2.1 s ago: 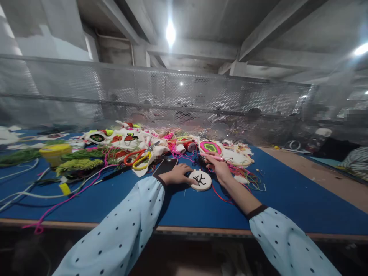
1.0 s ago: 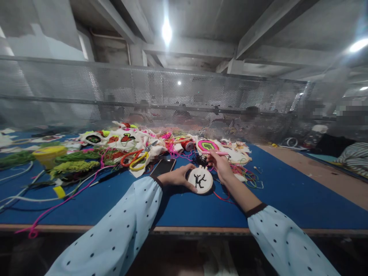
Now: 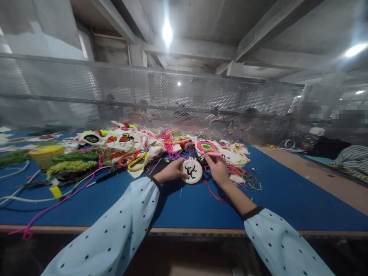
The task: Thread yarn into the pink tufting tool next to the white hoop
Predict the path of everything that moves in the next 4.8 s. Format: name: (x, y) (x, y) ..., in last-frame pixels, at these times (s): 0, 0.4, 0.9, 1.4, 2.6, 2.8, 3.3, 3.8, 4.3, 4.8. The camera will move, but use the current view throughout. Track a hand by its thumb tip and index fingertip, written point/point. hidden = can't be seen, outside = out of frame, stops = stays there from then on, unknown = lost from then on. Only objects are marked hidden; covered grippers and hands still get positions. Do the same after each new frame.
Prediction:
pink tufting tool: (213, 154) (207, 157) (210, 155) (206, 157) (215, 163) (211, 167) (208, 162) (208, 163) stops
left hand: (191, 178)/(189, 165) (189, 175)/(191, 162) (189, 182)/(192, 162) (192, 171)/(192, 167) (170, 154)/(170, 158) (171, 152)/(170, 158) (194, 169)/(192, 173) (187, 167)/(184, 169) (170, 161)/(171, 162) (178, 165)/(181, 161)
right hand: (206, 154)/(204, 154) (202, 160)/(200, 160) (206, 156)/(203, 154) (201, 156)/(200, 160) (210, 163)/(218, 175) (204, 167)/(209, 175) (200, 159)/(192, 164) (199, 163)/(192, 167) (205, 161)/(202, 161) (201, 162)/(199, 164)

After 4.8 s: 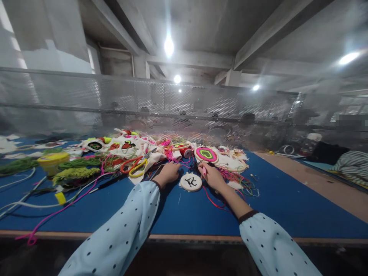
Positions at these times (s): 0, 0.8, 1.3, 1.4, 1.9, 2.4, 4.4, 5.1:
pink tufting tool: (204, 169) (208, 168) (205, 171) (206, 172) (205, 174) (204, 175) (228, 160) (211, 169)
tangle of dark yarn: (195, 166) (195, 166) (195, 166) (195, 166) (195, 166) (196, 168) (224, 169) (216, 184)
left hand: (177, 172)/(181, 168) (183, 171)/(187, 168) (183, 171)/(186, 167) (183, 171)/(187, 168) (182, 171)/(186, 166) (181, 168)/(186, 164) (162, 147)/(162, 153) (203, 163)/(202, 168)
right hand: (200, 169)/(198, 170) (205, 167)/(202, 166) (201, 170)/(198, 168) (201, 170)/(198, 169) (200, 172)/(197, 171) (200, 173)/(197, 170) (227, 161)/(226, 155) (207, 168)/(205, 162)

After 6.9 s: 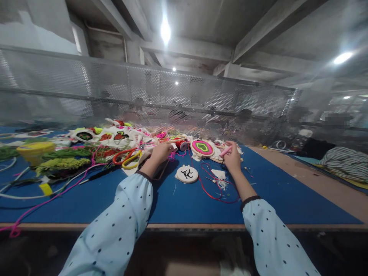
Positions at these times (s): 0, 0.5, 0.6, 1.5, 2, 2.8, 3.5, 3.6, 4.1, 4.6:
pink tufting tool: (226, 151) (202, 163) (202, 163) (211, 160) (204, 164) (206, 163) (206, 158) (205, 161) (207, 159) (205, 161)
tangle of dark yarn: (222, 162) (229, 159) stops
left hand: (172, 149)/(173, 152) (196, 161)/(193, 161) (195, 160)/(192, 160) (173, 156)/(172, 155) (196, 167)/(198, 164) (194, 159)/(191, 160) (198, 162)/(196, 162) (197, 161)/(195, 161) (192, 158)/(190, 158) (198, 163)/(196, 164)
right hand: (222, 150)/(226, 143) (194, 166)/(194, 161) (194, 165)/(195, 161) (212, 162)/(207, 159) (203, 165)/(197, 159) (207, 163)/(204, 164) (201, 163)/(203, 158) (199, 166)/(201, 161) (201, 161)/(204, 159) (198, 164)/(200, 162)

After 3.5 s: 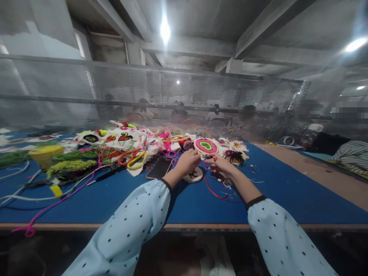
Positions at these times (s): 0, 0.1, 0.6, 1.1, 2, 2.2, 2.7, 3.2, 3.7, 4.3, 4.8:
pink tufting tool: (210, 157) (209, 160) (212, 157) (209, 159) (208, 161) (208, 161) (205, 162) (203, 164) (203, 167) stops
left hand: (202, 161)/(200, 161) (202, 160)/(199, 160) (196, 157)/(194, 157) (202, 162)/(200, 163) (172, 139)/(172, 142) (173, 139)/(173, 142) (175, 143)/(175, 147) (177, 146)/(177, 149) (176, 146)/(175, 148) (175, 147)/(175, 150) (178, 148)/(177, 151)
right hand: (205, 162)/(208, 157) (203, 165)/(205, 160) (205, 160)/(208, 158) (202, 163)/(204, 161) (206, 163)/(216, 170) (207, 163)/(217, 170) (207, 165)/(217, 170) (203, 167)/(212, 172) (242, 149)/(241, 147) (254, 163)/(248, 160) (254, 164)/(249, 160)

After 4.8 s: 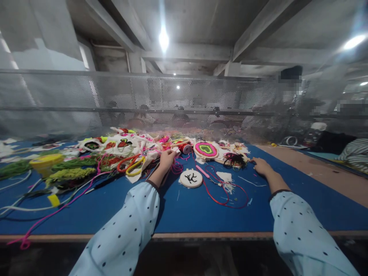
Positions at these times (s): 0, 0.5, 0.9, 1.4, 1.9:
right hand: (257, 167)/(251, 162) (250, 164)/(243, 159) (252, 161)/(246, 159) (260, 161)/(259, 163) (329, 163)/(316, 163)

